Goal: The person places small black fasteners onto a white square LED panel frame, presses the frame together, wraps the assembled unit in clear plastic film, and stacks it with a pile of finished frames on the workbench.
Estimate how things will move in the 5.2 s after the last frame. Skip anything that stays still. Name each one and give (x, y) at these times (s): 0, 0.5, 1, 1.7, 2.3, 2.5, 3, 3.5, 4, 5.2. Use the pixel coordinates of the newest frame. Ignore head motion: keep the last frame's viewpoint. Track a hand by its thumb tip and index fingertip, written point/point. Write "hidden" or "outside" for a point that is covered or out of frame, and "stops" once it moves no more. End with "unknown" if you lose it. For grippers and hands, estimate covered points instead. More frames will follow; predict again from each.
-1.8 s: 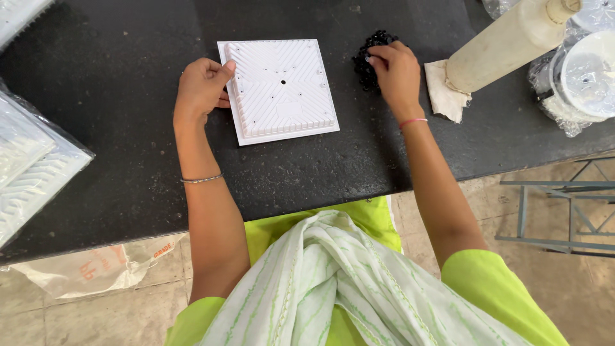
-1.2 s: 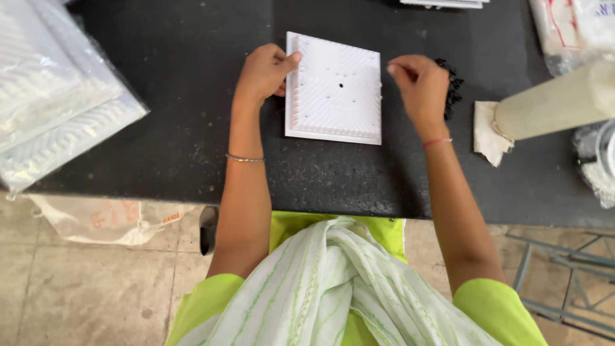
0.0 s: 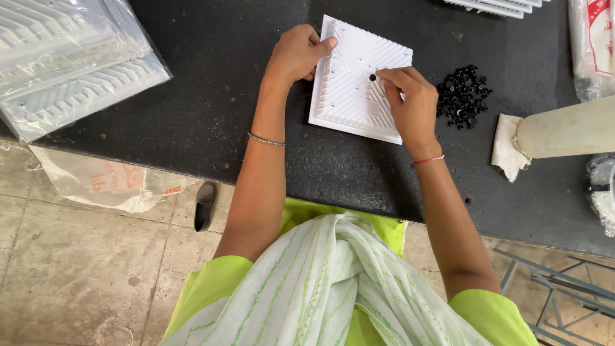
white square LED panel frame: (363, 81) (363, 80) (356, 70) (372, 56) outside outside outside outside outside outside
small black fastener: (373, 77) (369, 72) (366, 68) (365, 67) (356, 5) hidden hidden hidden hidden hidden
left hand: (335, 40)/(318, 50) (335, 35)/(316, 49) (318, 25)/(318, 30) (323, 19)/(330, 8) outside outside outside outside outside outside
right hand: (385, 81)/(380, 71) (387, 92)/(371, 79) (389, 100)/(373, 67) (408, 96)/(406, 75) (410, 57)/(417, 31) outside outside outside outside (380, 43)/(397, 10)

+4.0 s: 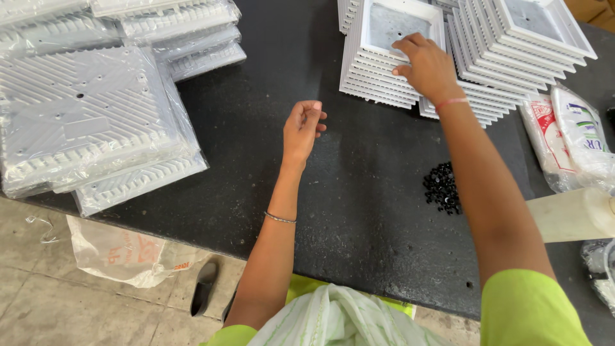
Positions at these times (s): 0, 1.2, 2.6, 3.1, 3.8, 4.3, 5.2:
white square LED panel frame: (402, 27) (388, 35) stops
white square LED panel frame: (80, 102) (80, 102) (86, 86) (282, 148) (294, 161) (311, 159) (309, 163)
clear plastic bag: (82, 108) (82, 108) (83, 89) (279, 150) (292, 160) (311, 162) (325, 175)
left hand: (318, 104)/(320, 107) (202, 115)/(153, 112) (30, 92)/outside (280, 106)/(257, 83) (299, 130)/(275, 90) (304, 177)/(277, 116) (316, 205)/(318, 158)
right hand: (396, 69)/(395, 48) (386, 152)/(398, 130) (365, 157)/(371, 137) (370, 154)/(377, 135) (334, 159)/(328, 154) (364, 129)/(357, 110) (334, 166)/(333, 138)

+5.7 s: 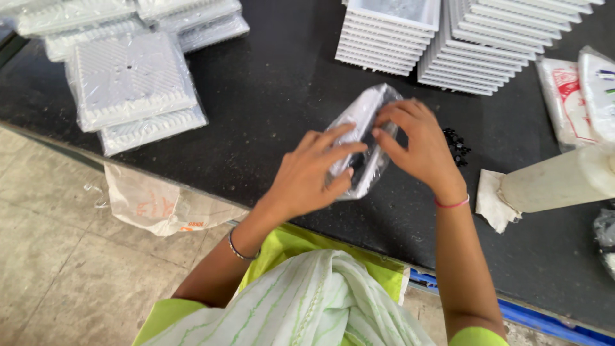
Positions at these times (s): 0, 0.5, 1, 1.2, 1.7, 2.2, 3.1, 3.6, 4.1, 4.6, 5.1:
white square LED panel frame: (353, 125) (355, 142) (353, 153) (359, 158) (336, 147) (303, 128) (301, 131) (316, 136) (324, 146) (369, 156) (366, 153)
white square LED panel frame: (377, 154) (383, 179) (386, 196) (389, 199) hidden hidden hidden hidden hidden hidden hidden
clear plastic bag: (363, 139) (360, 147) (360, 156) (363, 160) (343, 150) (311, 132) (311, 137) (326, 145) (333, 150) (283, 125) (293, 178)
left hand: (347, 176)/(361, 149) (362, 184)/(379, 164) (371, 196)/(386, 178) (372, 199)/(388, 181) (356, 201)/(373, 180) (321, 176)/(330, 155) (354, 147)/(347, 145) (289, 100)/(282, 90) (281, 132)/(278, 133) (218, 94)/(228, 97) (300, 174)/(310, 138)
right hand: (378, 135)/(381, 126) (386, 173)/(380, 164) (397, 170)/(415, 152) (408, 175)/(434, 146) (390, 178)/(418, 147) (349, 163)/(388, 124) (331, 192)/(337, 170) (378, 170)/(369, 168) (367, 161)/(366, 155) (413, 165)/(410, 160) (410, 164)/(407, 160)

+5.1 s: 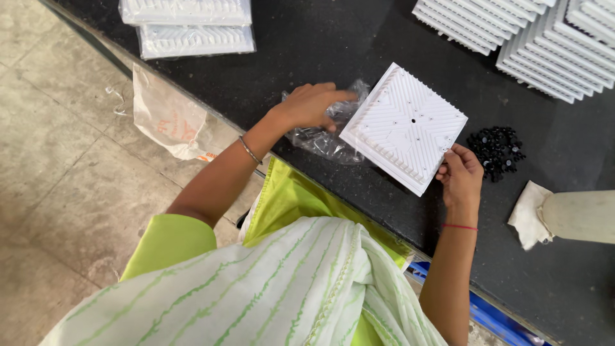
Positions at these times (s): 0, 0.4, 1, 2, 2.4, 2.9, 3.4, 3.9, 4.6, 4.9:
white square LED panel frame: (406, 127) (401, 122) (423, 130) (405, 138) (398, 132) (396, 128) (405, 121) stops
clear plastic bag: (325, 133) (303, 101) hidden hidden hidden hidden hidden hidden hidden hidden
left hand: (333, 130)/(354, 94) (264, 84)/(273, 78) (168, 97)/(159, 103) (136, 96)/(110, 93) (102, 57)/(90, 58) (377, 59)/(380, 61) (367, 64)/(376, 61) stops
right hand: (448, 150)/(446, 146) (446, 142)/(446, 133) (466, 154)/(467, 148) (452, 165)/(448, 158) (442, 157)/(439, 153) (399, 206)/(428, 185) (425, 187)/(439, 171) (470, 181)/(477, 172) (463, 181)/(467, 173) (465, 186)/(469, 180)

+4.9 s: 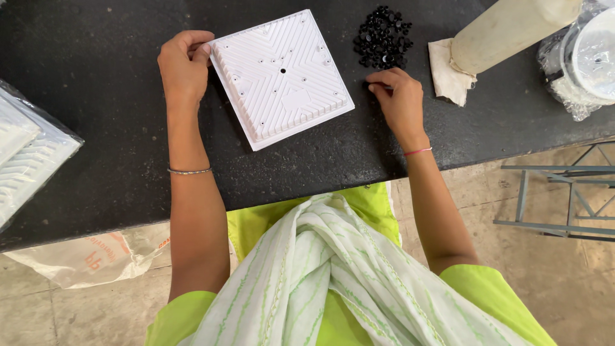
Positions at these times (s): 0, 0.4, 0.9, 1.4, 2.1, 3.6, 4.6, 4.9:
white square LED panel frame: (282, 78) (284, 77) (282, 76) (282, 76) (282, 76) (287, 70) (255, 60) (257, 59)
small black fastener: (367, 84) (366, 83) (288, 66) (290, 66) (288, 68) (288, 62) (257, 52) (259, 52)
left hand: (207, 45)/(210, 34) (208, 43)/(210, 34) (211, 39)/(208, 29) (210, 34)/(205, 25) (205, 36)/(200, 26) (211, 47)/(219, 53) (178, 21)/(183, 27) (185, 32)/(192, 53)
right hand: (372, 86)/(371, 78) (370, 85)/(370, 75) (296, 69)/(287, 57) (295, 70)/(286, 58) (303, 70)/(292, 62) (355, 66)/(350, 54) (317, 46)/(309, 46) (320, 58)/(311, 61)

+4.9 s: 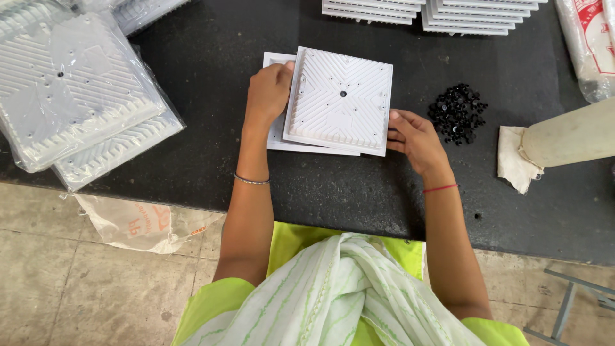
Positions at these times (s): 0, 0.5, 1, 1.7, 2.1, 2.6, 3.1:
white square LED panel frame: (340, 100) (382, 51) (349, 93) (337, 42) (324, 40) (318, 32) (319, 31)
small black fastener: (343, 94) (371, 66) hidden hidden hidden hidden hidden
left hand: (290, 64)/(287, 81) (290, 41)/(296, 18) (270, 37)/(312, 55) (283, 56)/(292, 29) (265, 49)/(275, 22) (258, 50)/(267, 19) (269, 46)/(275, 19)
right hand: (395, 114)/(385, 113) (411, 97)/(422, 75) (413, 108)/(404, 107) (412, 133)/(413, 123) (400, 129)/(395, 124) (386, 134)/(379, 129) (324, 105)/(317, 87)

